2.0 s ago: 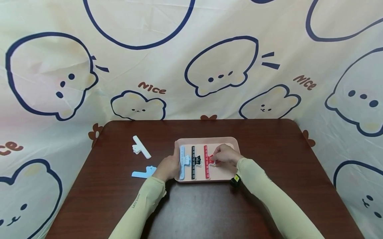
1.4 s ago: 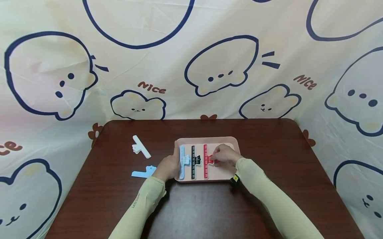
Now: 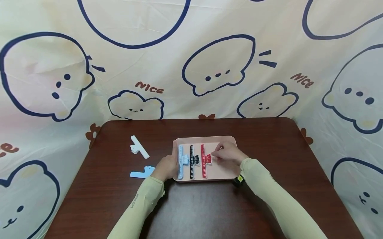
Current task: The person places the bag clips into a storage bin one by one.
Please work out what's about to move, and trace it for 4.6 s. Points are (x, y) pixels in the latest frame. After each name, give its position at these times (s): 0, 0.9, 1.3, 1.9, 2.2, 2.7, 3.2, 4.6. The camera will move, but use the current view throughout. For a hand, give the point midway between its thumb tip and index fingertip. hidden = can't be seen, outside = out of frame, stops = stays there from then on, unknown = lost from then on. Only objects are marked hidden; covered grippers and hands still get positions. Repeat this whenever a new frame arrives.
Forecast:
light blue bag clip: (144, 174) (144, 174) (144, 174) (144, 174) (144, 174) (150, 175) (150, 175) (155, 169)
left hand: (174, 149) (174, 149) (174, 150) (173, 149) (170, 144) (151, 166) (147, 172) (148, 168)
right hand: (209, 155) (234, 144) (233, 149) stops

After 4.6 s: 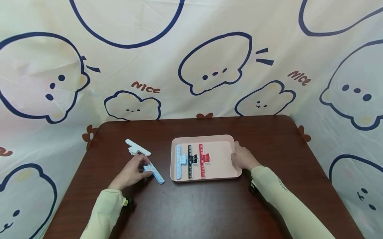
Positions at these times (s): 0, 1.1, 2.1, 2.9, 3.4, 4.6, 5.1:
light blue bag clip: (153, 170) (153, 172) (164, 159) (185, 156) (198, 152) (217, 149) (221, 151)
left hand: (146, 169) (144, 172) (154, 159) (176, 154) (188, 151) (206, 149) (211, 151)

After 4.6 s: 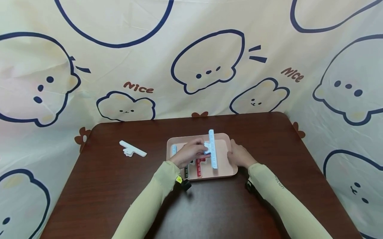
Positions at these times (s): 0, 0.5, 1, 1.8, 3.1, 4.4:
light blue bag clip: (212, 149) (216, 150) (217, 153) (222, 152) (226, 156) (226, 158)
left hand: (201, 149) (206, 150) (209, 151) (214, 151) (218, 155) (218, 158)

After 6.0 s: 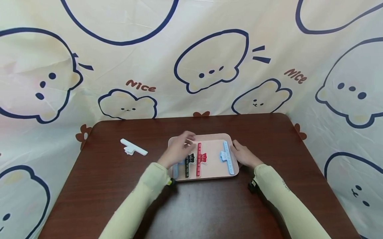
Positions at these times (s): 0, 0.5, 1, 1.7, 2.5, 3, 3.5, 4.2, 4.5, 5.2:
white and pale green bag clip: (133, 148) (133, 148) (133, 147) (137, 148) (136, 146) (139, 146) (143, 148) (146, 144) (152, 145) (167, 145)
left hand: (192, 141) (144, 140) (130, 150) (130, 150) (127, 143) (128, 142) (134, 145) (135, 146) (141, 147) (156, 147)

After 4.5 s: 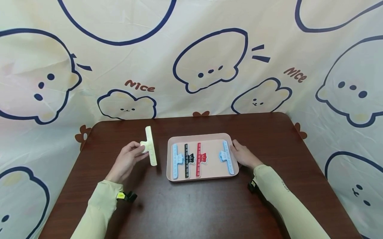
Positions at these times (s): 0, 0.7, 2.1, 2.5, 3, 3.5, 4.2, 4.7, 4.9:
white and pale green bag clip: (150, 146) (166, 146) (199, 147) (205, 147) (210, 149) (213, 151) stops
left hand: (140, 147) (156, 147) (190, 148) (196, 147) (200, 149) (205, 150) stops

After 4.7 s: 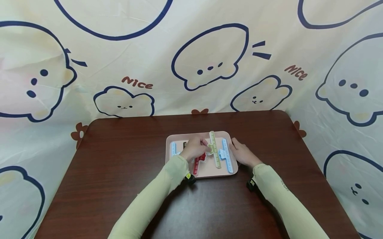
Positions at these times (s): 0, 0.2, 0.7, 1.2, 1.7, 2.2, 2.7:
white and pale green bag clip: (214, 149) (214, 149) (213, 153) (212, 155) stops

